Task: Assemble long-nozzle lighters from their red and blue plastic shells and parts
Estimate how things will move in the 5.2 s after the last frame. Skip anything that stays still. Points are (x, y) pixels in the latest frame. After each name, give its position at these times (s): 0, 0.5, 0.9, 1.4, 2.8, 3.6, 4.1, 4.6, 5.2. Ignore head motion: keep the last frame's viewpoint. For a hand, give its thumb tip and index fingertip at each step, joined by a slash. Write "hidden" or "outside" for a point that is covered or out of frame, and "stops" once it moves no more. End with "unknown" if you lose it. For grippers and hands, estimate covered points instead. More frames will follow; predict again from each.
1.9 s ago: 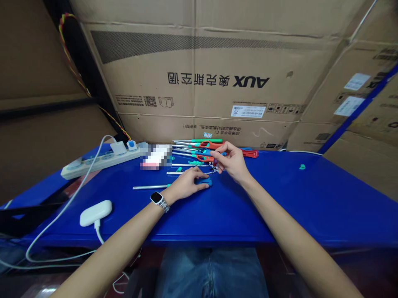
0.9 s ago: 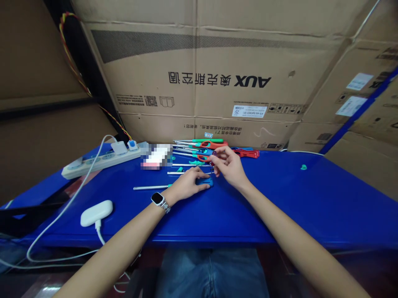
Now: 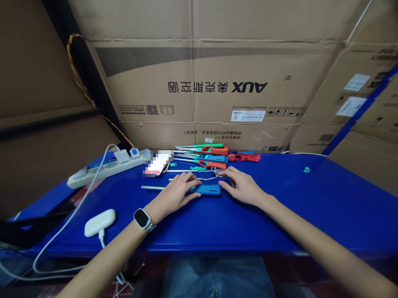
blue long-nozzle lighter: (201, 190) (210, 156) (208, 152) (207, 155) (203, 158) stops
red lighter shell half: (245, 159) (245, 159) (245, 159) (245, 159) (245, 159) (245, 159) (244, 157) (251, 158) (239, 173)
red lighter shell half: (245, 156) (245, 156) (245, 156) (245, 156) (245, 156) (245, 156) (244, 155) (252, 155) (243, 169)
left hand: (201, 194)/(204, 185) (208, 161)/(211, 147) (199, 164)/(203, 155) (198, 165)/(202, 157) (199, 168)/(199, 161) (191, 169)/(192, 168) (234, 161)/(235, 159) (240, 160)/(240, 155) (234, 180)/(233, 163)
right hand: (220, 183)/(218, 177) (218, 162)/(215, 155) (214, 155)/(213, 150) (213, 159)/(211, 153) (215, 161)/(212, 155) (220, 164)/(217, 162) (248, 161)/(245, 153) (251, 160)/(248, 156) (243, 175)/(237, 167)

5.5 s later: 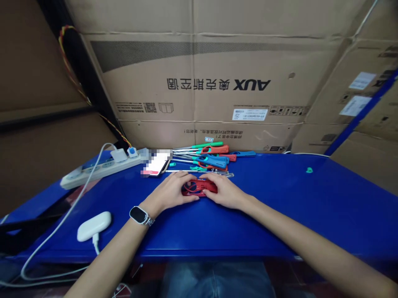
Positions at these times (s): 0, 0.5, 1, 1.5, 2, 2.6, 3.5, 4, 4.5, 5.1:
red lighter shell half: (200, 190) (201, 190) (205, 200) stops
red lighter shell half: (201, 185) (202, 180) (214, 165) (210, 159) (206, 158) (208, 161) stops
metal nozzle with wires and gas tank: (199, 179) (199, 179) (199, 179) (199, 179) (199, 180) (205, 173) (204, 179) (199, 193) (192, 199) (190, 205)
left hand: (198, 198)/(197, 182) (192, 187)/(190, 180) (201, 200)/(198, 190) (198, 171)/(202, 169) (198, 182)/(198, 179) (197, 169)/(201, 167) (194, 169)/(200, 169) (193, 184)/(192, 188) (187, 189)/(189, 194) (200, 202)/(199, 200)
right hand: (204, 191)/(197, 181) (216, 192)/(210, 172) (215, 168)/(213, 158) (210, 161)/(209, 160) (217, 168)/(205, 161) (217, 182)/(215, 168) (217, 177)/(211, 171) (213, 194)/(215, 180) (208, 199)/(211, 199) (206, 201)/(206, 202)

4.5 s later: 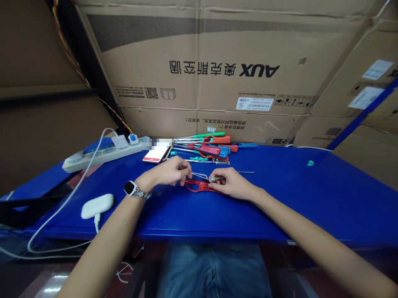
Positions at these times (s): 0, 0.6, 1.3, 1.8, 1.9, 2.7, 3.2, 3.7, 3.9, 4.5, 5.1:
metal nozzle with wires and gas tank: (195, 175) (197, 183) (200, 182) (199, 179) (200, 179) (198, 182) (198, 182) (198, 183) (197, 183) (199, 184) (200, 185)
left hand: (188, 175)/(190, 180) (200, 188)/(199, 186) (201, 189)/(202, 185) (197, 185)/(197, 184) (198, 188)/(199, 186) (198, 188)/(198, 189) (198, 186)/(197, 188) (195, 191)/(194, 191) (193, 191)/(192, 192) (200, 190)/(198, 192) (199, 190)/(197, 193)
right hand: (209, 185)/(211, 186) (207, 188)/(206, 188) (212, 177)/(208, 172) (211, 173)/(208, 173) (209, 175)/(207, 173) (209, 184)/(202, 179) (210, 181)/(206, 180) (210, 181)/(206, 180) (207, 181)/(206, 181) (206, 184)/(202, 180) (207, 183)/(203, 179)

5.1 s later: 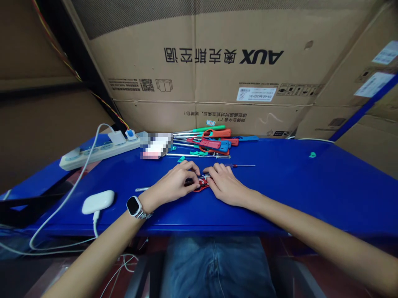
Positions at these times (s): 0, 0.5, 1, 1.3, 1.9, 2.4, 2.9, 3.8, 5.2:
left hand: (200, 184)/(198, 188) (205, 188)/(206, 184) (205, 187)/(204, 188) (205, 187)/(203, 188) (205, 187)/(204, 189) (207, 186)/(209, 179) (199, 182)/(202, 178) (198, 179)/(200, 181) (196, 180)/(200, 181)
right hand: (207, 178)/(203, 174) (208, 175)/(208, 177) (210, 173)/(211, 179) (211, 175)/(213, 180) (210, 175)/(212, 178) (210, 174)/(211, 177) (213, 174)/(213, 170) (210, 178)/(209, 181) (212, 180)/(210, 182)

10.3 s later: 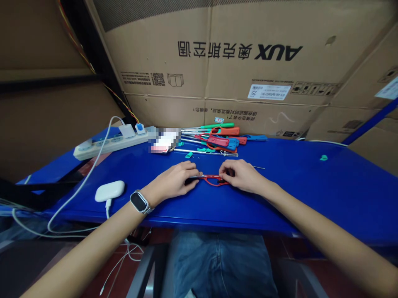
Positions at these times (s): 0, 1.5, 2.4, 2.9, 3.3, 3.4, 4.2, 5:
red lighter shell half: (217, 141) (217, 141) (217, 141) (217, 141) (216, 141) (216, 141) (214, 138) (236, 140)
metal nozzle with wires and gas tank: (201, 176) (203, 175) (204, 175) (200, 170) (199, 170) (199, 169) (197, 169) (196, 169)
left hand: (199, 179)/(201, 180) (199, 177)/(204, 180) (198, 181)/(206, 180) (199, 171)/(198, 176) (198, 171)/(199, 169) (197, 171)/(199, 167) (195, 171)/(195, 167) (195, 172)/(195, 169)
right hand: (224, 175)/(222, 177) (223, 175)/(222, 177) (224, 175)/(223, 177) (219, 170)/(217, 172) (221, 151)/(219, 149) (217, 145)/(216, 140) (210, 144)/(209, 141) (200, 149)/(201, 152)

